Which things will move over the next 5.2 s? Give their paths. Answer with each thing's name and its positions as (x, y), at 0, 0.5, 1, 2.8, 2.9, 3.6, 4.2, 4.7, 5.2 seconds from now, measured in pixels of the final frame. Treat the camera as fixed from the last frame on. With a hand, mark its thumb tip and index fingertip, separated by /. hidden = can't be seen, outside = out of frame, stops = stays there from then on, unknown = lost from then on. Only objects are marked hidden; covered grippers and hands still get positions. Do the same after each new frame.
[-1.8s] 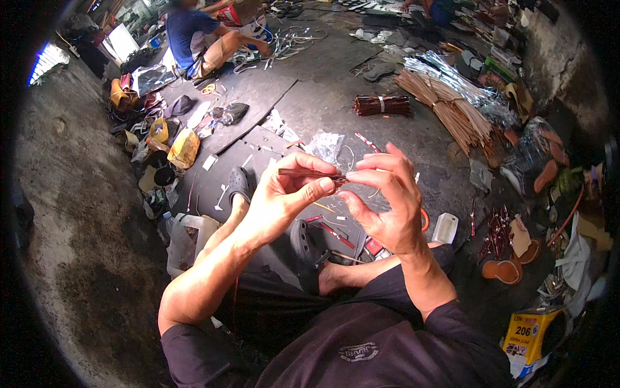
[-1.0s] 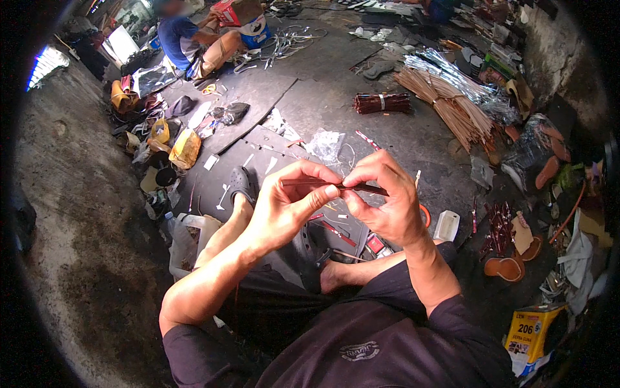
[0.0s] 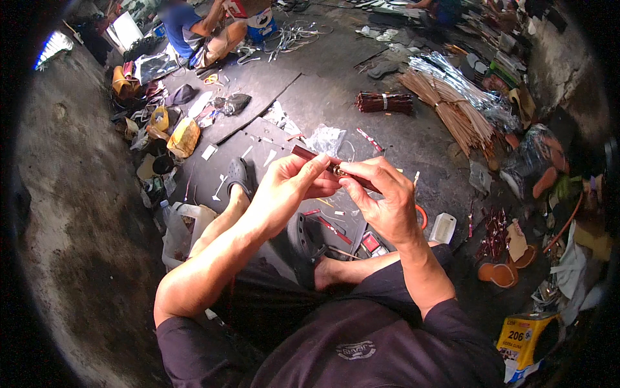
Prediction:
dark red strap with metal ornament: (336, 170) (330, 174) (333, 170) (360, 158) (356, 155) (341, 174) (344, 178) (337, 178) (336, 175)
left hand: (323, 156)/(334, 166) (324, 159)/(334, 173) (327, 167)/(331, 164) (321, 174)/(326, 179) (322, 174)/(329, 179) (311, 153)/(323, 152) (329, 170)/(329, 162) (329, 174)/(325, 172) (329, 170)/(329, 161)
right hand: (348, 183)/(349, 167) (349, 187)/(342, 176) (365, 182)/(365, 163) (401, 168)/(381, 160) (397, 167)/(379, 160) (375, 181)/(358, 173) (347, 192)/(354, 174) (343, 186)/(345, 181) (347, 185)/(350, 174)

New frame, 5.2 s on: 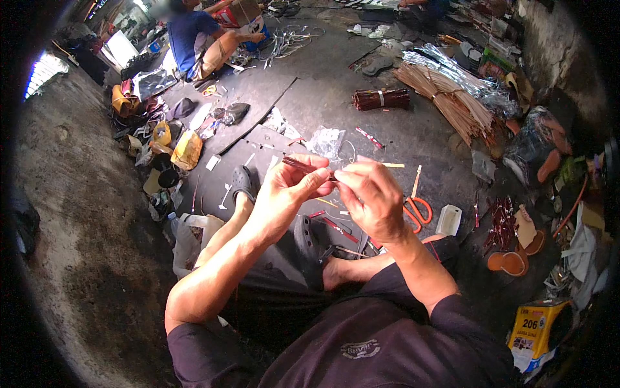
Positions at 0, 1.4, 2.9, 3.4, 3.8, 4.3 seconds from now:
left hand: (323, 171)/(324, 163) (323, 177)/(327, 179) (322, 162)/(332, 143) (327, 163)/(336, 144) (324, 168)/(335, 151) (333, 173)/(337, 160)
right hand: (344, 184)/(344, 174) (348, 190)/(346, 179) (345, 203)/(352, 185) (347, 205)/(349, 198) (346, 200)/(347, 199) (343, 201)/(346, 194)

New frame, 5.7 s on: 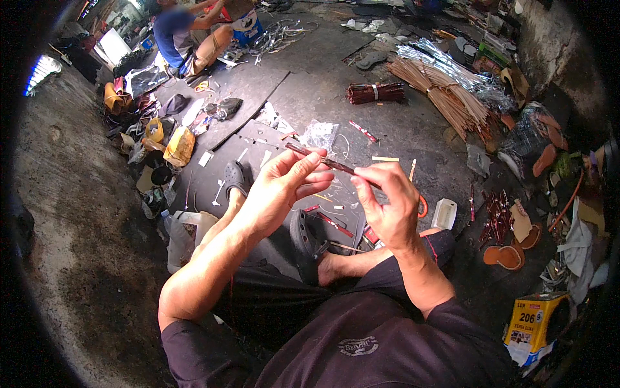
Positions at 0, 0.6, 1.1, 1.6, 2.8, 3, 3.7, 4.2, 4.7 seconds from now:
dark red strap with metal ornament: (332, 164) (336, 176) (337, 177) (336, 172) (356, 204) (362, 205) (348, 202) (350, 193) (364, 204)
left hand: (314, 160)/(322, 153) (326, 175)/(332, 166) (329, 174)/(335, 173) (328, 172)/(331, 170) (356, 209)/(349, 206) (362, 203)/(360, 202) (346, 197)/(344, 196) (350, 185)/(350, 188) (358, 190)/(360, 193)
right hand: (355, 183)/(361, 173) (348, 183)/(345, 173) (346, 181)/(344, 176) (346, 173)/(341, 174) (362, 216)/(360, 212) (387, 222)/(394, 209) (429, 220)/(461, 197) (429, 203)/(459, 184) (433, 214)/(447, 202)

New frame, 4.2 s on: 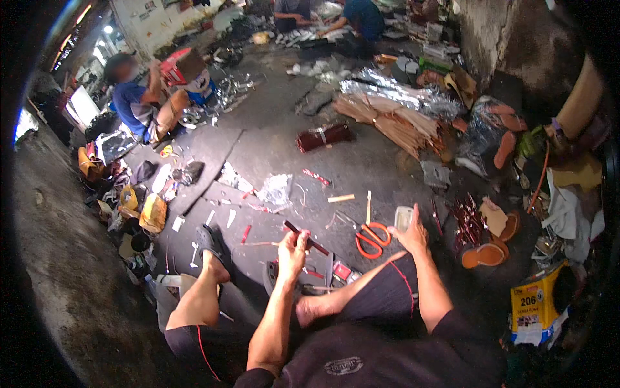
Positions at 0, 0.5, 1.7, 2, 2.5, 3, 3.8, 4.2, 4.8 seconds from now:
dark red strap with metal ornament: (307, 240) (321, 247) (337, 247) (339, 251) (338, 251) (340, 254) (340, 255) (284, 222) (262, 235)
left hand: (305, 232)/(306, 235) (312, 236)/(316, 238) (329, 228)/(339, 232) (332, 231)/(343, 235) (332, 231)/(342, 237) (335, 233)/(345, 240) (331, 234)/(342, 239) (269, 204)/(279, 204) (251, 213)/(258, 217)
right hand: (391, 229)/(417, 203) (396, 239)/(409, 224) (360, 248)/(344, 243) (357, 251)/(339, 247) (356, 260)/(342, 253) (356, 263)/(342, 254) (360, 258)/(349, 255) (350, 234)/(349, 227) (394, 231)/(404, 221)

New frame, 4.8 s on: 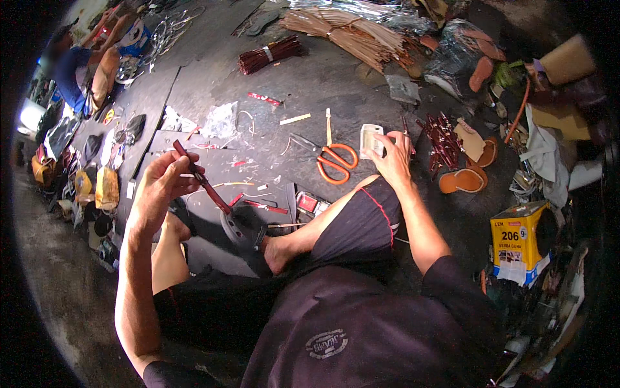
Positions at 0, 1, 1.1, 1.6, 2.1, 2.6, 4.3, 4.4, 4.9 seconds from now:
dark red strap with metal ornament: (202, 179) (226, 184) (230, 188) (247, 193) (231, 161) (299, 132) (171, 187) stops
left hand: (184, 156)/(196, 158) (207, 160)/(221, 163) (214, 159)/(229, 164) (234, 163)/(250, 171) (217, 147)/(228, 149) (194, 175)/(193, 164) (168, 176)/(170, 179) (169, 173)/(171, 177) (164, 169)/(174, 174)
right hand: (363, 153)/(374, 141) (355, 152)/(372, 150) (348, 147)/(357, 144) (278, 202)/(252, 201) (259, 191)/(256, 170) (304, 137)/(301, 124) (308, 188)/(316, 184) (310, 191)/(318, 189) (298, 182)/(307, 184)

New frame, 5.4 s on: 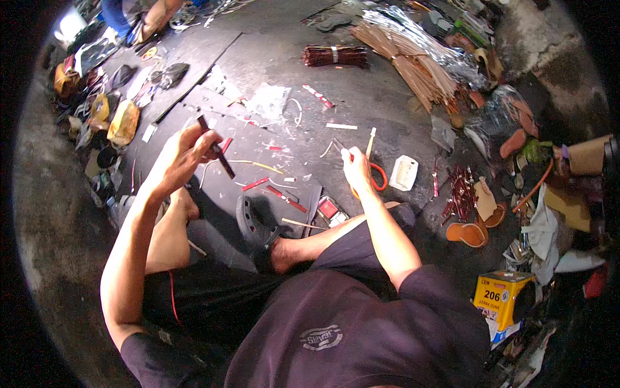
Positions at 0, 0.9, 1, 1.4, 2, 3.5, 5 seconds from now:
dark red strap with metal ornament: (217, 148) (285, 178) (289, 184) stops
orange-handled scissors: (371, 174) (371, 174) (371, 174) (371, 174) (371, 174) (331, 124) (280, 160)
short flat yellow strip: (341, 126) (341, 126) (341, 126) (341, 129) (331, 152) (278, 120) (258, 183)
left hand: (213, 132)/(217, 141) (278, 171)/(274, 169) (282, 181)/(272, 175) (290, 178)/(286, 170) (325, 176)/(324, 169) (280, 139)/(285, 143) (233, 181)/(228, 169)
right hand: (341, 155)/(345, 158) (339, 133)/(340, 133) (343, 135)/(343, 134) (352, 130)/(353, 127) (338, 159)/(338, 157) (299, 148)/(314, 131) (274, 179)/(276, 167)

